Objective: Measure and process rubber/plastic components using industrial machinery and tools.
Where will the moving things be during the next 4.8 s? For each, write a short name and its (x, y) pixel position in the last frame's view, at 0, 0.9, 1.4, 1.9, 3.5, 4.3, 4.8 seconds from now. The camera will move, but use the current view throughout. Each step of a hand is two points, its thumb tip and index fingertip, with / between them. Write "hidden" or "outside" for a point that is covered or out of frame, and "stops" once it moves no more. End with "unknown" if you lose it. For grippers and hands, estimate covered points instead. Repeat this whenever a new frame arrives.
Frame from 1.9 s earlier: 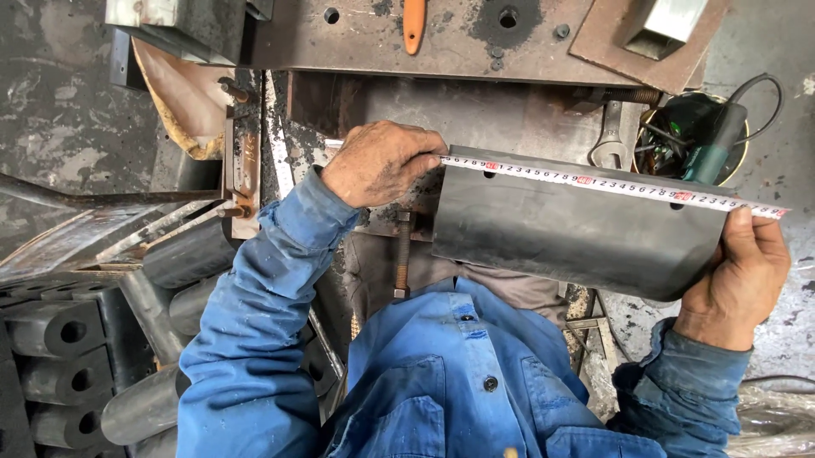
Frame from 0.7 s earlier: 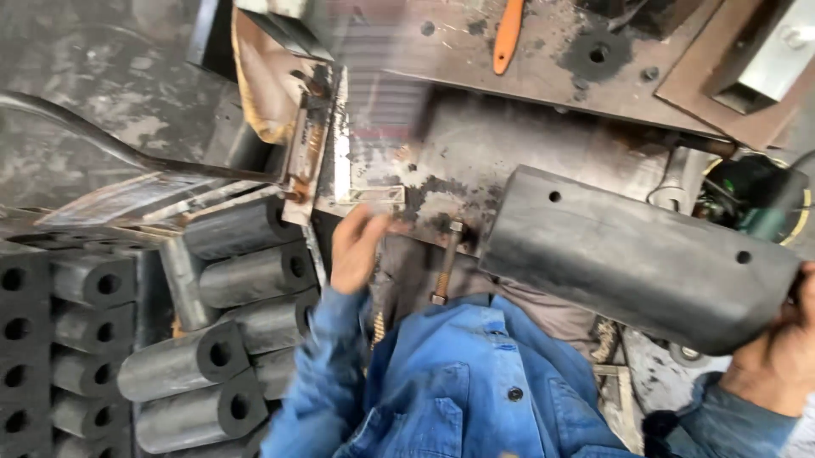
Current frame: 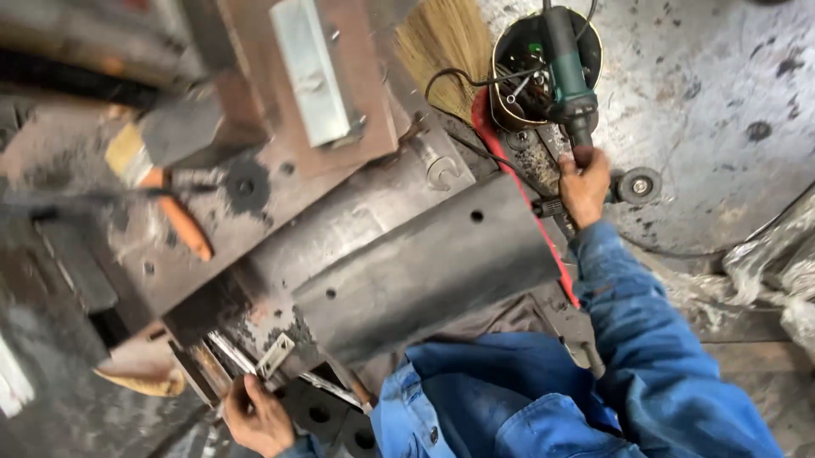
black D-shaped rubber block with two holes: (427, 270) (457, 251) (394, 318) stops
white tape measure: (232, 354) (213, 382) stops
green and black electric die grinder: (568, 76) (572, 110) (669, 283) (213, 363) (273, 192) (271, 211) (283, 204)
left hand: (253, 375)/(246, 378) (298, 285)/(286, 260) (228, 347)/(171, 297) outside (264, 330)/(183, 272) (250, 349)/(133, 382) (273, 312)/(199, 330)
right hand: (565, 157)/(579, 152) (571, 199)/(569, 197) (593, 319)/(601, 291) (330, 416)/(306, 362) (331, 277)/(301, 247) stops

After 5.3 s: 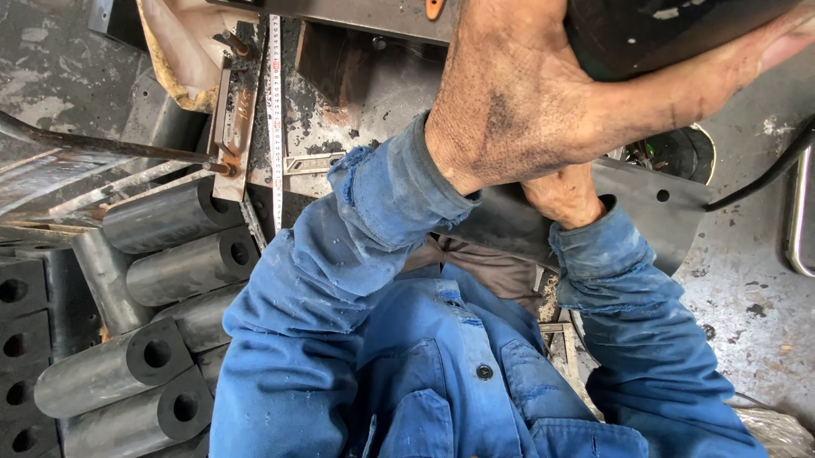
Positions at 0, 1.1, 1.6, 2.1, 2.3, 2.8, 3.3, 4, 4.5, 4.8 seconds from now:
black D-shaped rubber block with two holes: (525, 225) (525, 225) (525, 225) (525, 225) (525, 225) (525, 225) (525, 225) (594, 254) (577, 231) (585, 227)
green and black electric die grinder: (662, 36) outside outside outside outside outside outside (708, 226) (668, 194) (662, 203)
left hand: (594, 64)/(670, 38) outside outside outside outside outside outside (708, 223)/(691, 211) (709, 207)/(697, 192) (688, 177)/(691, 166)
right hand: (511, 150)/(527, 100) (678, 208)/(718, 179) (641, 218)/(681, 190) (649, 227)/(701, 200) (646, 230)/(697, 202) (757, 251)/(807, 207) outside (693, 237)/(692, 248) (637, 206)/(666, 219) (628, 223)/(659, 227)

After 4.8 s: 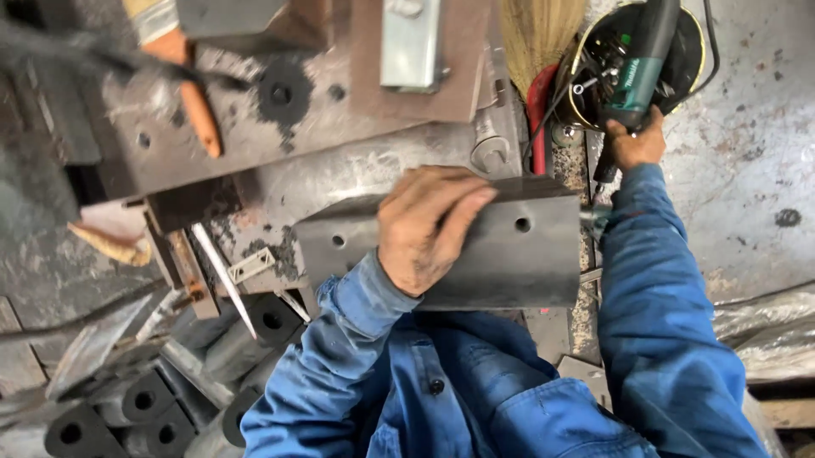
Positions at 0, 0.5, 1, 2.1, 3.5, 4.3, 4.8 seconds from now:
black D-shaped rubber block with two holes: (452, 252) (477, 236) (409, 276) (418, 280) (427, 267) (419, 268) (415, 268)
white tape measure: (223, 277) (223, 277) (184, 244) (441, 211) (441, 220) (442, 219) (435, 224)
green and black electric die grinder: (639, 79) (625, 66) stops
left hand: (481, 199)/(477, 187) (183, 314)/(179, 310) (227, 284)/(209, 289) (274, 265)/(272, 258) (271, 257)/(270, 249) stops
right hand: (609, 121)/(653, 104) (664, 150)/(675, 125) (312, 316)/(288, 268) (596, 218)/(593, 191) (584, 224)/(574, 200) (579, 225)/(572, 201) (574, 229)/(570, 204)

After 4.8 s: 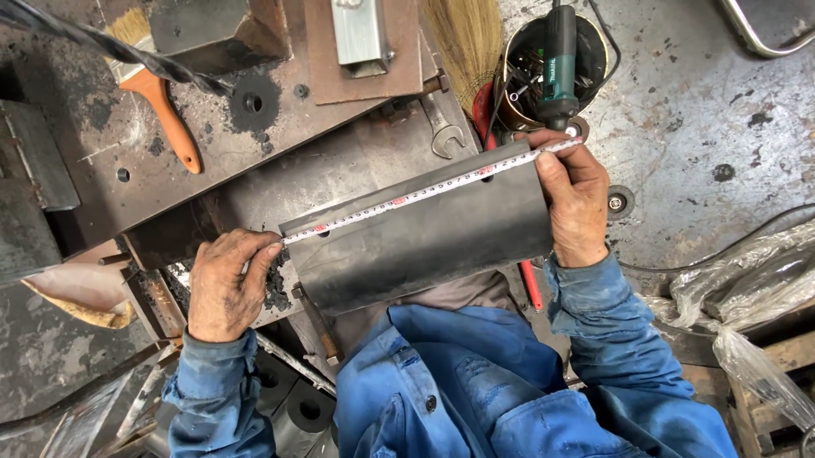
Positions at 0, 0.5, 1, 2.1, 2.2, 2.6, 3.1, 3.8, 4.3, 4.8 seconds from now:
black D-shaped rubber block with two holes: (418, 232) (448, 232) (456, 217) (414, 269) (419, 267) (421, 263) (398, 291) (388, 293) (392, 295) (397, 293)
white tape measure: (427, 192) (428, 198) (422, 196) (364, 168) (343, 170) (357, 152) (337, 171) (323, 179) (327, 161) (328, 166)
left hand: (280, 248)/(276, 242) (281, 254)/(278, 247) (283, 253)/(282, 246) (328, 291)/(323, 287) (330, 280)/(323, 278) (332, 265)/(322, 265) (317, 294)/(307, 294) (314, 299)/(307, 304) (319, 297)/(311, 301) (320, 295)/(312, 298)
right hand: (544, 155)/(536, 142) (544, 159)/(543, 144) (553, 155)/(547, 140) (541, 244)/(545, 241) (535, 234)/(542, 235) (443, 220)/(435, 194) (369, 253)/(351, 226) (352, 249)/(342, 231) stops

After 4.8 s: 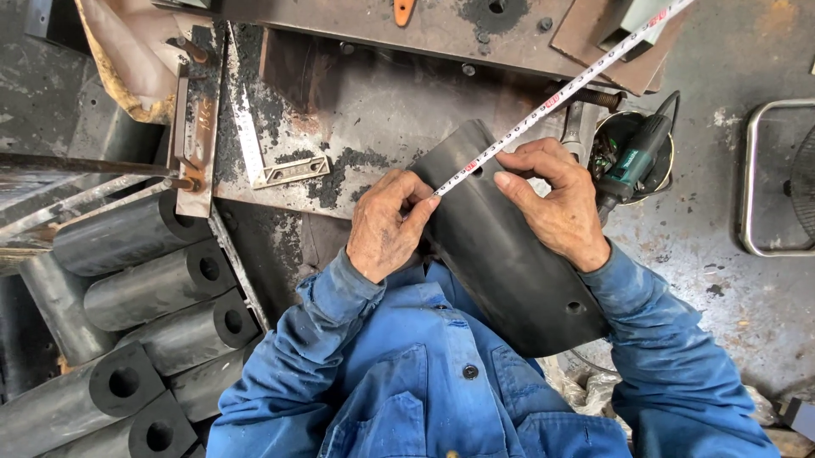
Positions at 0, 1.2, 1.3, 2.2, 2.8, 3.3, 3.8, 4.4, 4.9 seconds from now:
black D-shaped rubber block with two holes: (506, 244) (506, 246) (507, 245) (509, 247) (539, 204) (565, 212) (582, 219) stops
white tape measure: (558, 98) (568, 98) (566, 98) (568, 98) (717, 244) (705, 243) (710, 244) stops
left hand: (434, 201)/(425, 197) (436, 200)/(428, 196) (436, 200)/(428, 195) (438, 199)/(428, 197) (550, 292)/(543, 291) (572, 295)/(563, 292) (577, 295)/(569, 292) (587, 294)/(579, 291) (586, 294)/(579, 291)
right hand: (500, 183)/(500, 158) (499, 184)/(501, 161) (499, 185)/(500, 159) (504, 181)/(505, 155) (670, 224)/(596, 213) (658, 260)/(633, 239) (665, 261)/(641, 238) (678, 257)/(654, 246) (676, 257)/(650, 244)

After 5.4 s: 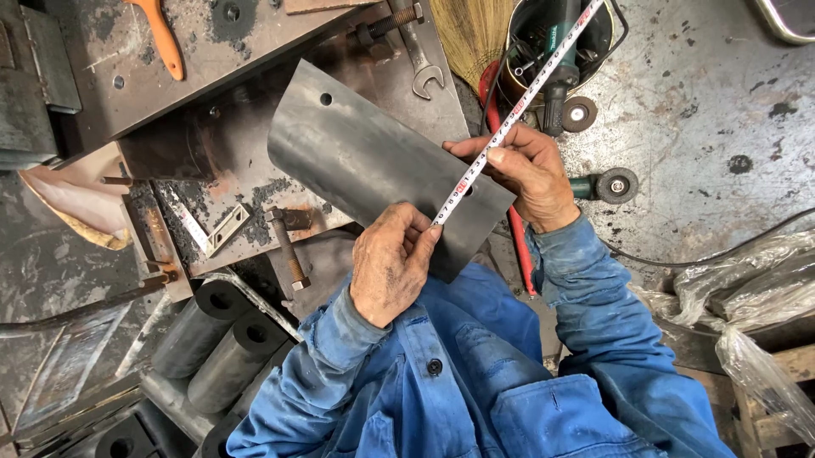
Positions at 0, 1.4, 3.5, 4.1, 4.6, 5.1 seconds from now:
black D-shaped rubber block with two holes: (387, 169) (460, 174) hidden hidden (458, 156) (412, 171)
white tape measure: (516, 113) (193, 208) (228, 221) (228, 221) (228, 221) hidden
rusty metal jig plate with pins and handle: (139, 256) (139, 256) (88, 318) (31, 328) (127, 238) (301, 107)
left hand: (436, 229)/(425, 230) (221, 241)/(210, 244) (84, 356)/(69, 355) (44, 381)/(20, 387) (45, 290)/(23, 273) (218, 94)/(177, 37)
right hand: (494, 149)/(484, 150) (573, 197)/(558, 182) unknown

